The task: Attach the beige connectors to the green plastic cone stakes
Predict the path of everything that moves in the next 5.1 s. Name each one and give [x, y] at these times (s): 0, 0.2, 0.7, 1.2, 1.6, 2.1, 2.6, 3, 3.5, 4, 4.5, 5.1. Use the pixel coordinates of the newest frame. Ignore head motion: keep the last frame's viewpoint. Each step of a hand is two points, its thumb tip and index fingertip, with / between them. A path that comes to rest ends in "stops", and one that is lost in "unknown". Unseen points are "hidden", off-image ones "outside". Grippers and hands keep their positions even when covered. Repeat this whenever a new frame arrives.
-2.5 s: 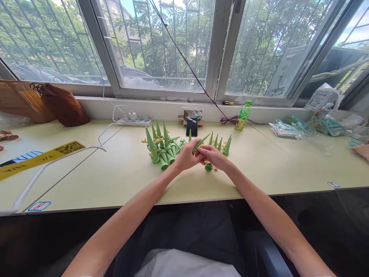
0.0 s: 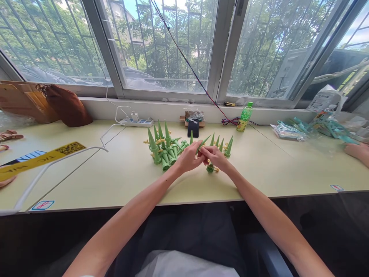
right hand: [200, 148]/[201, 159] [202, 147]/[201, 158] [199, 149]/[200, 158] [199, 149]/[201, 158] [202, 146]/[202, 157] [200, 149]/[201, 157] [199, 151]/[200, 156] [199, 152]/[199, 155] [201, 147]/[200, 152] [206, 140]/[206, 150] stops

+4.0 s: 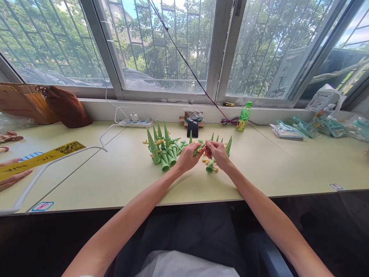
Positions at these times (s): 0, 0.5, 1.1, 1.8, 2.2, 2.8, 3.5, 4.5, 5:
green plastic cone stake: [199, 148] [199, 149] [197, 150] [197, 150] [197, 150] [200, 151] [196, 151] [199, 156] [199, 156]
left hand: [205, 149]/[205, 148] [204, 149]/[206, 146] [203, 149]/[206, 143] [202, 149]/[206, 142] [202, 149]/[206, 143] [205, 155]/[208, 143] [198, 152]/[201, 146] [205, 160]/[203, 153] [204, 155]/[203, 152]

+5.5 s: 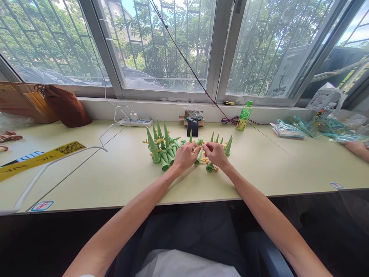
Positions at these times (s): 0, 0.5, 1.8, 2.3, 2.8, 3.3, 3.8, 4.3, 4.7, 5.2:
green plastic cone stake: hidden hidden hidden hidden hidden hidden hidden [190, 144] [195, 138] [195, 136]
left hand: [200, 148]/[198, 149] [188, 151]/[190, 147] [191, 152]/[189, 149] [191, 152]/[189, 149] [191, 153]/[190, 149] [190, 152]/[189, 149] [189, 154]/[190, 149] [191, 148]/[192, 142] [196, 143]/[193, 134] [198, 143]/[194, 130]
right hand: [203, 146]/[205, 154] [201, 149]/[207, 156] [200, 154]/[205, 160] [200, 154]/[205, 160] [200, 154]/[204, 160] [200, 154]/[204, 160] [200, 154]/[204, 160] [200, 154]/[205, 160] [200, 153]/[204, 159] [203, 150]/[204, 156]

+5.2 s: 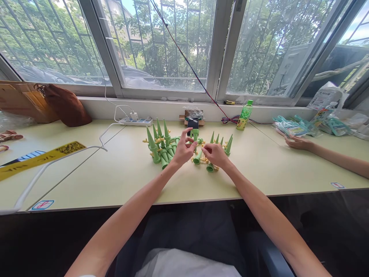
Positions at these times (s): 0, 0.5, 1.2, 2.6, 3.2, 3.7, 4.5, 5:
green plastic cone stake: [195, 135] [192, 136] [194, 139] [198, 144] [198, 145] [198, 145] stops
left hand: [199, 142]/[194, 129] [198, 143]/[193, 130] [199, 146]/[196, 134] [200, 150]/[199, 138] [200, 151]/[200, 139] [201, 151]/[200, 140] [201, 153]/[203, 142] [201, 153]/[203, 143]
right hand: [203, 149]/[204, 156] [205, 151]/[205, 154] [206, 158]/[204, 157] [206, 154]/[205, 154] [203, 146]/[201, 147] stops

